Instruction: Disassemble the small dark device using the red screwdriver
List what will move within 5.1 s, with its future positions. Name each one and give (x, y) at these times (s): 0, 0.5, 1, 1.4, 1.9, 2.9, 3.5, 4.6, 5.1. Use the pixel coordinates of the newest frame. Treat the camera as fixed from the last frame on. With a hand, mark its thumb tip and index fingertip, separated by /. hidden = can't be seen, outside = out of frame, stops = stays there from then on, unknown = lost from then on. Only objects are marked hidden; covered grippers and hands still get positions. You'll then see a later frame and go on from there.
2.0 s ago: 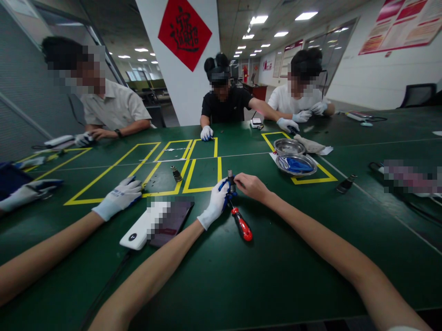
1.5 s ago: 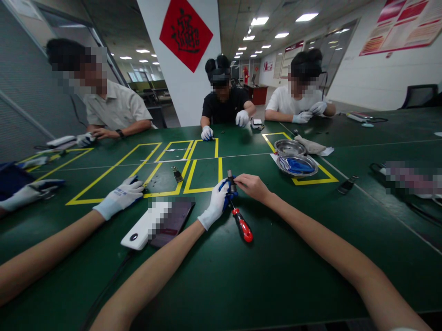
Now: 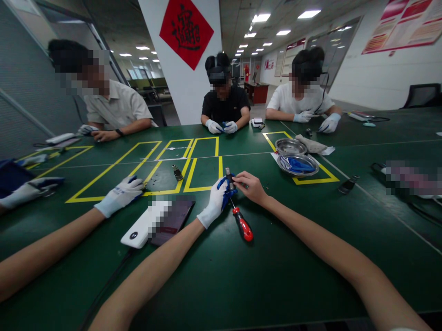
small dark device with metal tip: (230, 180) (233, 181) (233, 181) (232, 181) (233, 181) (234, 182) (236, 182) stops
left hand: (229, 181)/(230, 177) (231, 182)/(231, 175) (231, 183)/(233, 179) (232, 183)/(234, 179) (232, 182)/(234, 179) (232, 183)/(234, 178) (235, 185)/(235, 178) (241, 190)/(241, 179) (242, 193)/(240, 179)
right hand: (237, 183)/(233, 181) (237, 179)/(236, 179) (239, 182)/(236, 183) (239, 183)/(236, 183) (239, 184)/(236, 183) (240, 182)/(237, 182) (242, 183)/(240, 182) (247, 187)/(245, 186) (247, 186)/(245, 186)

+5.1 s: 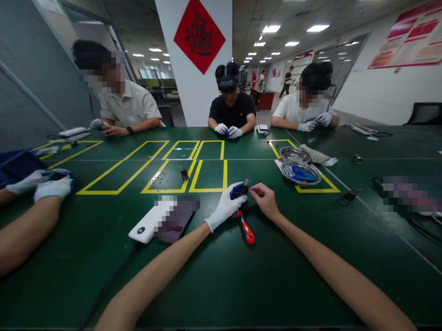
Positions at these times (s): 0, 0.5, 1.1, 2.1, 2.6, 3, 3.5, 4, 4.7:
small dark device with metal tip: (244, 188) (245, 189) (239, 186) (209, 173) (196, 173) (184, 174) (170, 174) stops
small dark device with metal tip: (349, 197) (349, 197) (349, 197) (349, 197) (349, 197) (349, 197) (337, 199) (326, 201) (244, 210)
left hand: (247, 197)/(245, 184) (246, 196)/(245, 185) (243, 193)/(241, 183) (214, 178)/(209, 172) unknown
right hand: (252, 191)/(250, 191) (253, 193)/(249, 192) (248, 198)/(242, 189) (249, 197)/(244, 194) (248, 197)/(244, 195) (248, 196)/(244, 193) (324, 190)/(338, 179) (314, 203)/(320, 196) (261, 187)/(260, 187)

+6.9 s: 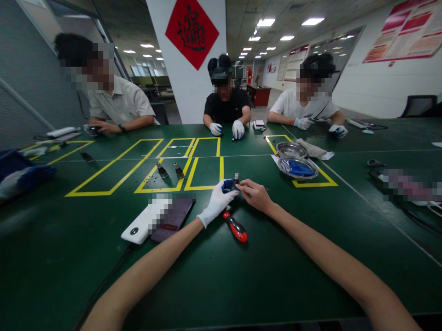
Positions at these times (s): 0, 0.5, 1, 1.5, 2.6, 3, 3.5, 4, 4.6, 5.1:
small dark device with metal tip: (235, 184) (228, 179) (230, 178) (239, 181) stops
left hand: (239, 191)/(235, 182) (231, 183)/(229, 179) (233, 183)/(231, 180) (241, 188)/(240, 182) (238, 187)/(237, 180) (235, 184)/(236, 179) (235, 183)/(237, 178) (236, 183)/(237, 179) (239, 187)/(240, 182) (239, 187)/(240, 181)
right hand: (242, 192)/(235, 188) (240, 195)/(238, 192) (239, 198)/(238, 198) (244, 179)/(243, 182) (251, 181)/(247, 179) (256, 182)/(255, 182) (253, 186)/(253, 187) (253, 188)/(253, 187) (243, 182)/(242, 180) (242, 184)/(239, 181)

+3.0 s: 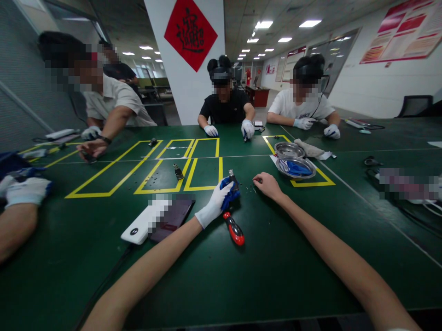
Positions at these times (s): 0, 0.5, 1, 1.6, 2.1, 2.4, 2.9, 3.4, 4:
red and black screwdriver: (232, 226) (232, 226) (232, 226) (232, 226) (232, 226) (232, 226) (232, 226) (238, 228) (268, 192)
small dark device with metal tip: (233, 181) (235, 182) (235, 181) (236, 182) (235, 182) (235, 182) (231, 182) (224, 183) (220, 192)
left hand: (234, 184)/(234, 179) (234, 183)/(235, 178) (234, 183)/(236, 179) (238, 187)/(239, 182) (237, 186)/(239, 181) (237, 186)/(239, 181) (237, 186)/(236, 180) (231, 185)/(228, 181) (225, 198)/(223, 187)
right hand: (255, 182)/(254, 182) (251, 186)/(252, 187) (251, 188)/(252, 187) (242, 182)/(240, 180) (241, 184)/(238, 181) (241, 184)/(238, 179) (243, 191)/(234, 185) (243, 236)/(237, 234) (273, 193)/(277, 187)

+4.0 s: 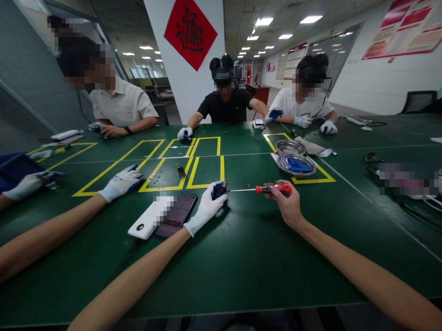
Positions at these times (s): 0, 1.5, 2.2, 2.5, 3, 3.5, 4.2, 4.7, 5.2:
red and black screwdriver: (268, 188) (271, 188) (269, 189) (273, 186) (269, 189) (269, 189) (263, 193) (258, 200) (257, 202)
small dark device with metal tip: (222, 188) (227, 196) (230, 197) (229, 196) (228, 197) (229, 198) (226, 194) (226, 195) (228, 201)
left hand: (226, 195)/(224, 184) (229, 201)/(229, 189) (231, 203)/(233, 192) (230, 202)/(231, 188) (229, 202)/(231, 192) (231, 202)/(233, 194) (231, 200)/(231, 191) (232, 200)/(231, 191) (234, 204)/(236, 195)
right hand: (273, 189)/(277, 183) (275, 190)/(280, 181) (273, 191)/(279, 179) (277, 188)/(283, 179) (273, 192)/(280, 183) (272, 193)/(280, 180) (267, 195)/(271, 190) (261, 204)/(260, 197) (258, 207)/(255, 199)

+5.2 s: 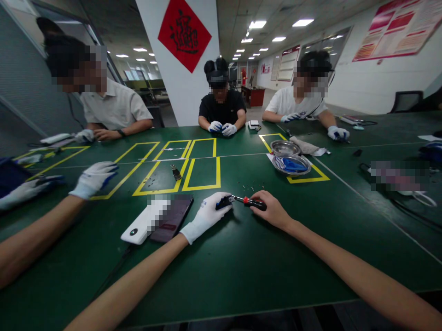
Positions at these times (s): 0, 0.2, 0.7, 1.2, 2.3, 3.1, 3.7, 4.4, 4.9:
red and black screwdriver: (253, 203) (251, 204) (255, 196) (258, 193) (259, 194) (264, 194) (265, 194) (268, 187) (257, 196)
small dark device with metal tip: (224, 202) (228, 206) (234, 210) (227, 199) (221, 198) (223, 199) (225, 199) (224, 196) (227, 198)
left hand: (230, 206)/(232, 196) (232, 209)/(237, 200) (235, 213)/(240, 204) (231, 205)/(231, 194) (224, 202)/(224, 193) (224, 202)/(227, 189) (226, 204)/(230, 192) stops
right hand: (254, 208)/(251, 200) (249, 211)/(245, 200) (245, 213)/(240, 206) (261, 199)/(258, 191) (263, 198)/(263, 191) (268, 197)/(268, 190) (268, 194)/(269, 189) (271, 188)/(273, 183) (259, 201)/(260, 194)

